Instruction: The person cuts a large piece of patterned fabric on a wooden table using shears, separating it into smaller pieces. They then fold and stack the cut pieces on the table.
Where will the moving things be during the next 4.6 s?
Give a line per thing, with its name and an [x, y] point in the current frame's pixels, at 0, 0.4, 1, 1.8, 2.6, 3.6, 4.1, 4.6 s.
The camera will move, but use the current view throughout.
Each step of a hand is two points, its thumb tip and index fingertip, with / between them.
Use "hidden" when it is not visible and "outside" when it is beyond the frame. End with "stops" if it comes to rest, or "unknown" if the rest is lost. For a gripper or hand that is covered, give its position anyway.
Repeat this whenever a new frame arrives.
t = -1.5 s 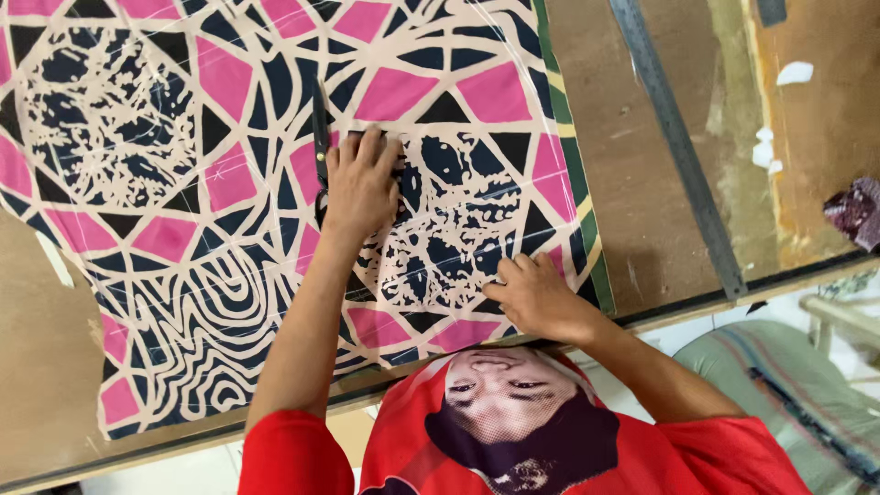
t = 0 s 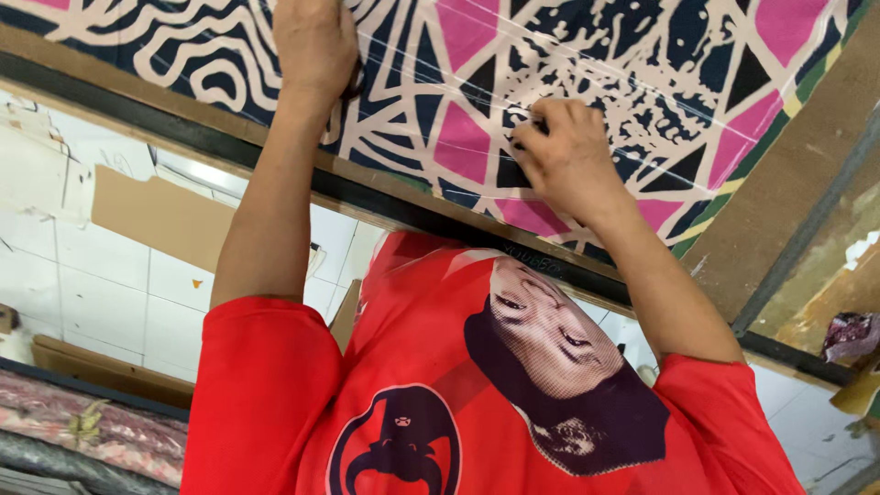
right hand: [520, 155]/[517, 137] [483, 171]/[482, 155] [507, 149]/[494, 121] outside outside [603, 82]/[657, 71] [556, 127]/[610, 77] [473, 120]/[511, 66]

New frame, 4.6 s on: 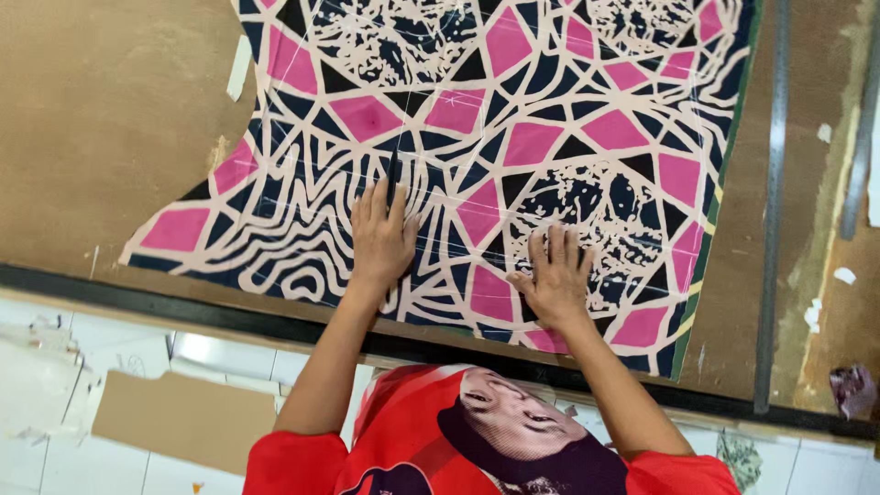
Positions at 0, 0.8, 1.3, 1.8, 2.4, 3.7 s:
black fabric shears: [390, 206] [390, 206] [390, 206] [390, 206] [390, 206] [354, 213]
left hand: [414, 219]/[398, 188] [315, 170]/[303, 131] [238, 199]/[217, 165] [272, 148]/[250, 106] [282, 145]/[257, 95] [363, 210]/[337, 205]
right hand: [517, 275]/[541, 229] [483, 263]/[506, 218] [480, 232]/[509, 192] [514, 244]/[545, 220] [572, 290]/[595, 266] [492, 317]/[494, 310]

